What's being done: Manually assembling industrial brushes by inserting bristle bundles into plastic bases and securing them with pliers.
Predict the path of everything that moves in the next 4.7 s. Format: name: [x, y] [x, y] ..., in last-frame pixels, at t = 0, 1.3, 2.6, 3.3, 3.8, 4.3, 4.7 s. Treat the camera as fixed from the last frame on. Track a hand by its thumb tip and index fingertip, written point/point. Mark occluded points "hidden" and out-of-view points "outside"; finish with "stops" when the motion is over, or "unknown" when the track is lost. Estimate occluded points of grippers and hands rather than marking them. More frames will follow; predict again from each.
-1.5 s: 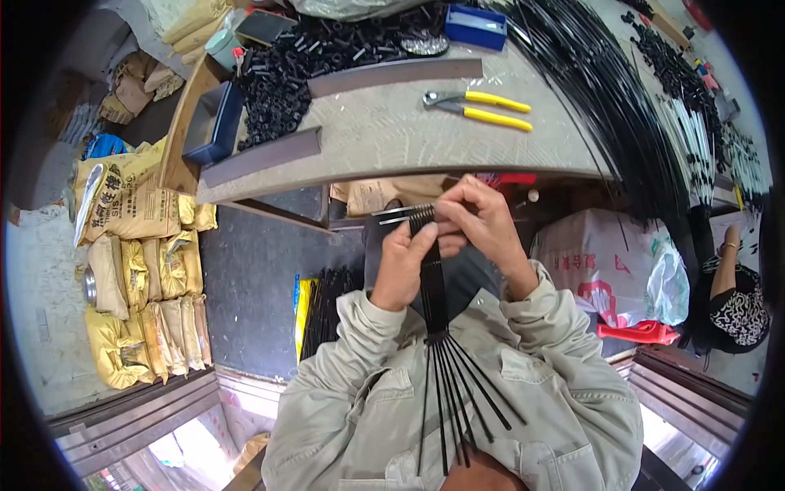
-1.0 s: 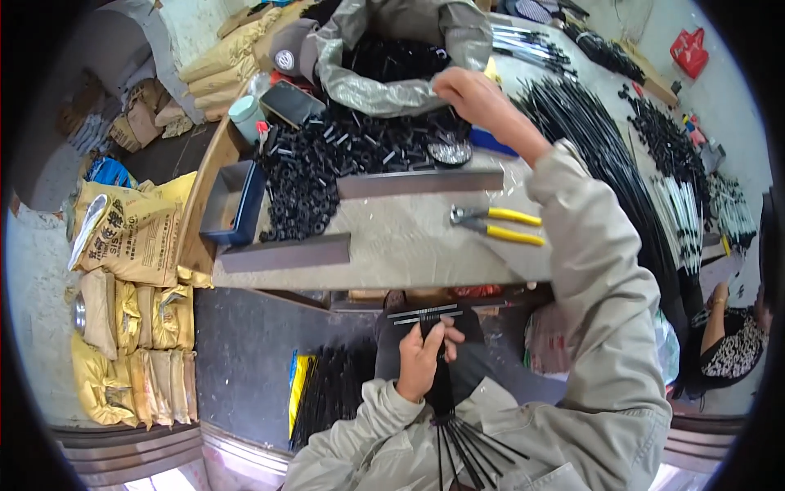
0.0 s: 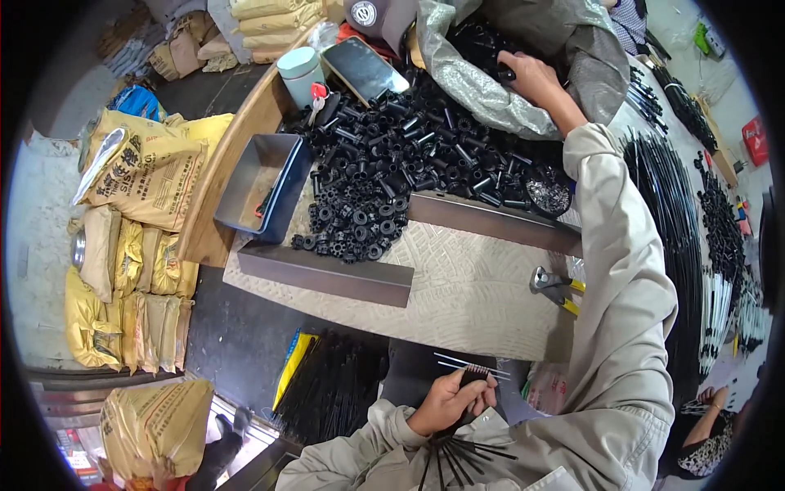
bundle of black rods threaded with wires: [442, 435] [437, 462] [452, 479] [468, 489] [477, 490] stops
short black notched plastic hub: hidden hidden [501, 173] [516, 402] [508, 417] [503, 420] [499, 425]
long black plastic sleeve: hidden hidden [482, 144] [553, 392] [546, 397] [534, 397] [526, 401]
left hand: [481, 383]/[493, 381] [466, 383]/[478, 381] [486, 401]/[494, 398] [484, 421]/[496, 413] [493, 443]/[493, 418] stops
right hand: [510, 80]/[502, 59] [515, 230]/[525, 226] [496, 178]/[496, 172] [527, 401]/[517, 381] [516, 414]/[506, 399] [506, 415]/[506, 401] [498, 420]/[502, 409]

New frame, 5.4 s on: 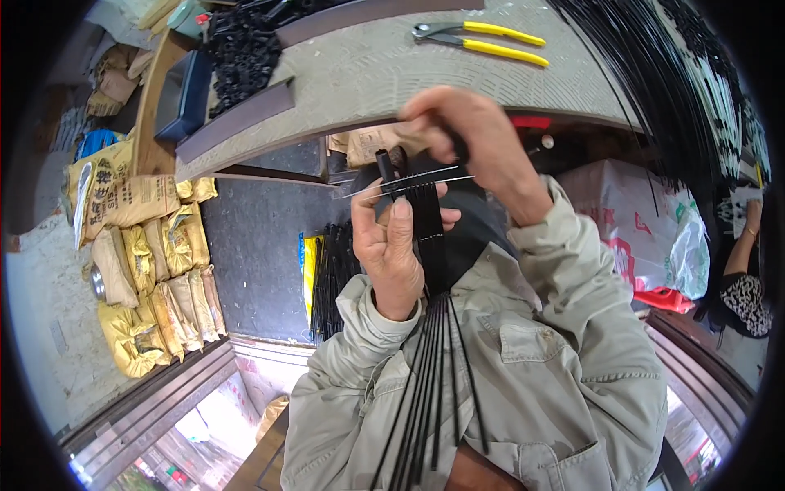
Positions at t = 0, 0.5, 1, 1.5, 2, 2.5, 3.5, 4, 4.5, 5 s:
bundle of black rods threaded with wires: [438, 292] [433, 296] [430, 296] [433, 292] [436, 293] [437, 297] [411, 309] [414, 307] [415, 305] [428, 301]
short black notched plastic hub: [386, 169] [377, 167] [377, 168] [376, 179] [356, 189] [358, 194] [397, 175] [385, 184] [379, 192] [341, 207]
long black plastic sleeve: [456, 142] [483, 172] [474, 177] [452, 201] [428, 207] [424, 204] [379, 125] [372, 143] [371, 151] [314, 176]
left hand: [400, 202]/[395, 179] [397, 196]/[382, 176] [399, 199]/[389, 177] [387, 207]/[370, 189] [359, 211]/[360, 188] [360, 214]/[363, 192] [397, 210]/[397, 186] [391, 206]/[381, 171] [381, 216]/[372, 180] [338, 232]/[343, 198]
right hand: [435, 99]/[408, 113] [444, 152]/[436, 153] [439, 176]/[438, 143] [405, 217]/[400, 206] [388, 222]/[387, 197] [386, 223]/[381, 213] [379, 164]/[343, 111] [383, 170]/[343, 131] [391, 196]/[343, 109] [372, 228]/[374, 209]

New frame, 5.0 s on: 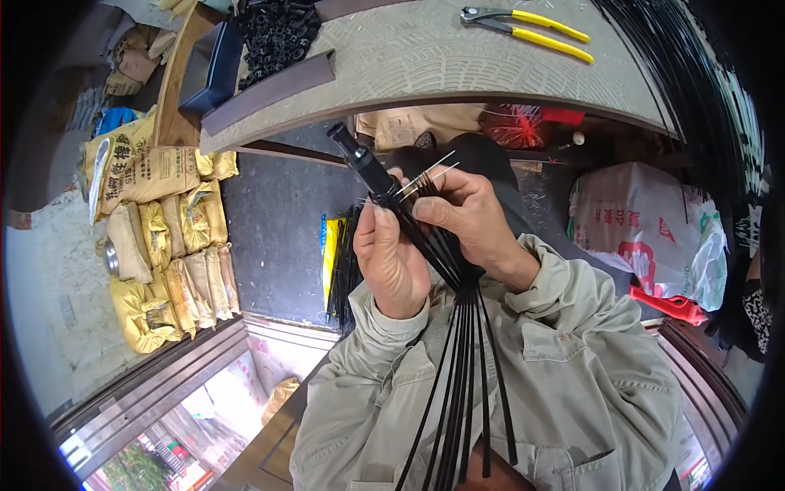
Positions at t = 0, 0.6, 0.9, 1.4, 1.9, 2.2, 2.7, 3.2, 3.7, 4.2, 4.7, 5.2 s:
bundle of black rods threaded with wires: [467, 290] [480, 284] [471, 284] [355, 229] [335, 254] [339, 252] [343, 251] [349, 247] [349, 249] [362, 254] stops
short black notched plastic hub: [381, 187] [379, 201] [405, 200] [364, 183] [313, 215] [312, 217] [314, 214] [318, 219] [322, 228] [336, 232] stops
long black plastic sleeve: [355, 152] [345, 170] [379, 157] [339, 150] [276, 204] [275, 206] [278, 204] [283, 211] [286, 220] [297, 223] [301, 227] [305, 227]
left hand: [377, 212]/[383, 177] [374, 223]/[392, 177] [382, 218]/[398, 164] [370, 210]/[327, 180] [322, 227]/[301, 207] [313, 228]/[298, 210] [315, 229]/[301, 210] [326, 229]/[309, 205] [332, 243]/[317, 214] [340, 250]/[325, 213] [352, 252]/[330, 220] [340, 254]/[339, 216]
right hand: [414, 210]/[415, 191] [408, 213]/[399, 214] [428, 220]/[414, 208] [377, 218]/[396, 194] [345, 235]/[350, 216] [345, 230]/[345, 212] [349, 227]/[351, 211] [348, 235]/[357, 205] [361, 239]/[358, 224] [369, 242]/[365, 227] [373, 250]/[374, 235] [372, 252]/[377, 234]

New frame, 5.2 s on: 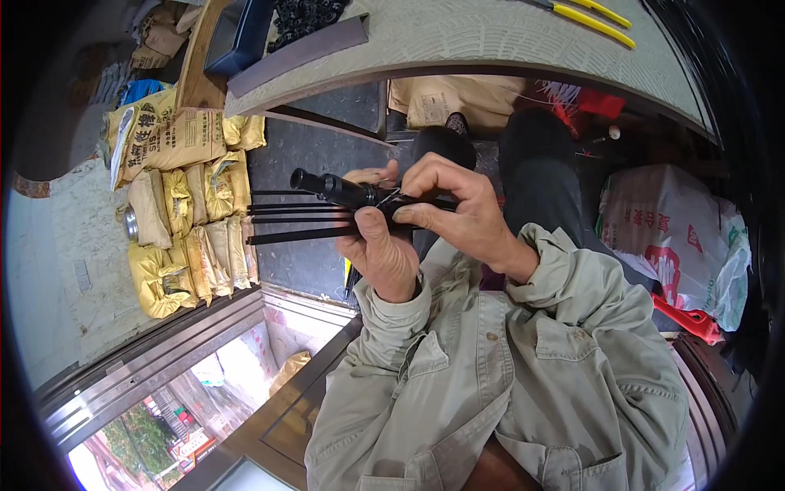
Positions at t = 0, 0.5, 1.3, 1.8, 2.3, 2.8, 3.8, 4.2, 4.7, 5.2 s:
bundle of black rods threaded with wires: [385, 218] [390, 224] [384, 246] [384, 224] [411, 159] [411, 195] [430, 336] [410, 350] [408, 314] [425, 238]
yellow-handled pliers: [561, 6] [561, 6] [561, 6] [561, 6] outside [514, 132] [575, 330] [571, 343] [573, 279] [542, 188]
short black notched plastic hub: [364, 196] [371, 203] [385, 226] [398, 204] [437, 156] [431, 191] [473, 306] [459, 315] [458, 271] [457, 215]
long black plastic sleeve: [326, 185] [329, 194] [346, 228] [367, 196] [420, 132] [426, 174] [475, 318] [452, 333] [452, 283] [453, 216]
left hand: [363, 215]/[365, 177] [362, 224]/[366, 186] [385, 250]/[403, 206] [438, 201]/[414, 177] [463, 161]/[453, 153] [466, 190]/[443, 182] [496, 353]/[534, 276] [485, 354]/[518, 295] [486, 323]/[511, 243] [506, 253]/[488, 182]
right hand: [398, 219]/[404, 200] [406, 218]/[402, 200] [413, 236]/[425, 194] [421, 206]/[420, 178] [572, 15]/[585, 5] [562, 109]/[529, 82] [610, 367]/[574, 309] [608, 372]/[570, 324] [608, 310]/[565, 272] [584, 203]/[559, 178]

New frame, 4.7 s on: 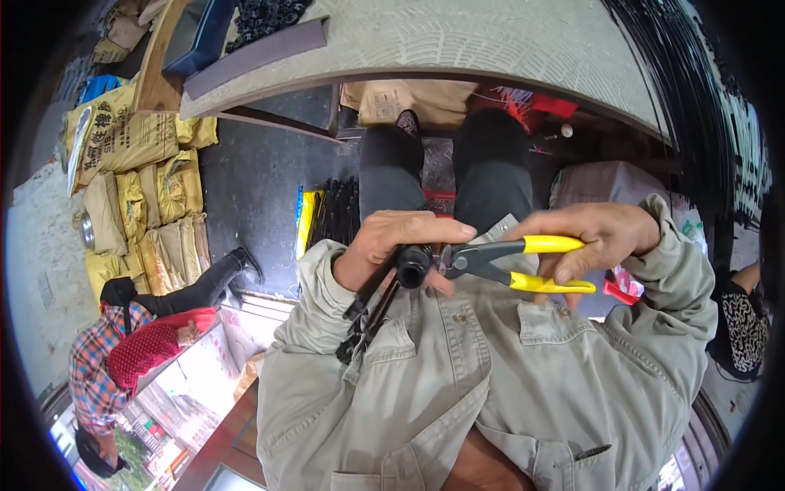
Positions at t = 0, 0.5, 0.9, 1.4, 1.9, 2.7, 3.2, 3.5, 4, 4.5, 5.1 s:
bundle of black rods threaded with wires: [373, 301] [385, 232] [351, 221] [335, 235] [351, 240] [335, 215] [318, 245] [325, 224] [329, 216] [319, 208] [337, 204]
yellow-handled pliers: [518, 263] [493, 188] [466, 176] [421, 145] [428, 128] [457, 158] [483, 208] [468, 182] [454, 169] [444, 148] [456, 232]
short black notched plastic hub: [416, 260] [413, 211] [383, 205] [359, 212] [389, 218] [361, 198] [375, 221] [370, 203] [370, 194] [364, 182] [377, 196]
long black plastic sleeve: [411, 271] [409, 211] [367, 210] [327, 217] [372, 221] [328, 195] [339, 232] [338, 209] [342, 195] [339, 182] [365, 167]
left hand: [444, 305]/[463, 234] [458, 243]/[442, 181] [436, 238]/[395, 145] [397, 198]/[343, 151] [420, 211]/[395, 157] [394, 195]/[367, 134] [415, 258]/[409, 153] [413, 236]/[410, 177] [415, 219]/[403, 166] [402, 197]/[390, 155] [335, 212]/[413, 187]
right hand: [552, 289]/[512, 258] [530, 198]/[507, 176] [459, 206]/[462, 195] [392, 216]/[393, 188] [424, 204]/[430, 192] [469, 145]/[440, 122] [509, 246]/[492, 221] [490, 224]/[462, 166] [495, 191]/[459, 166] [499, 159]/[469, 138] [490, 251]/[492, 265]

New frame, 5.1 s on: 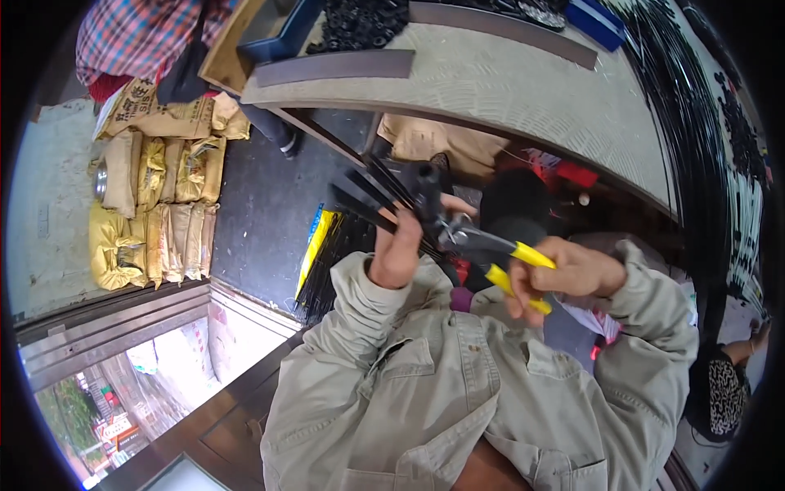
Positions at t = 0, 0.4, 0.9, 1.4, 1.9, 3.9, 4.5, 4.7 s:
bundle of black rods threaded with wires: [392, 215] [383, 188] [398, 203] [396, 193] [395, 186] [424, 200] [444, 214] [446, 204]
yellow-handled pliers: [505, 261] [478, 226] [507, 211] [574, 50] outside [546, 156] [559, 183] [547, 211]
short black notched plastic hub: [433, 216] [407, 172] [422, 186] [425, 188] [426, 180] [456, 194] [473, 207] [477, 202]
long black plastic sleeve: [428, 187] [387, 148] [403, 167] [401, 170] [410, 171] [448, 176] [468, 189] [477, 185]
left hand: [398, 219]/[461, 218] [367, 173]/[432, 177] [401, 193]/[446, 187] [395, 173]/[406, 134] [407, 177]/[450, 165] [437, 190]/[481, 175] [453, 204]/[497, 199] [464, 201]/[498, 204]
right hand: [527, 287]/[521, 304] [480, 249]/[484, 242] [517, 234]/[519, 213] [548, 76]/[558, 67] [546, 17]/[557, 16] [504, 176]/[509, 161] [505, 207]/[512, 193] [498, 216]/[502, 203]

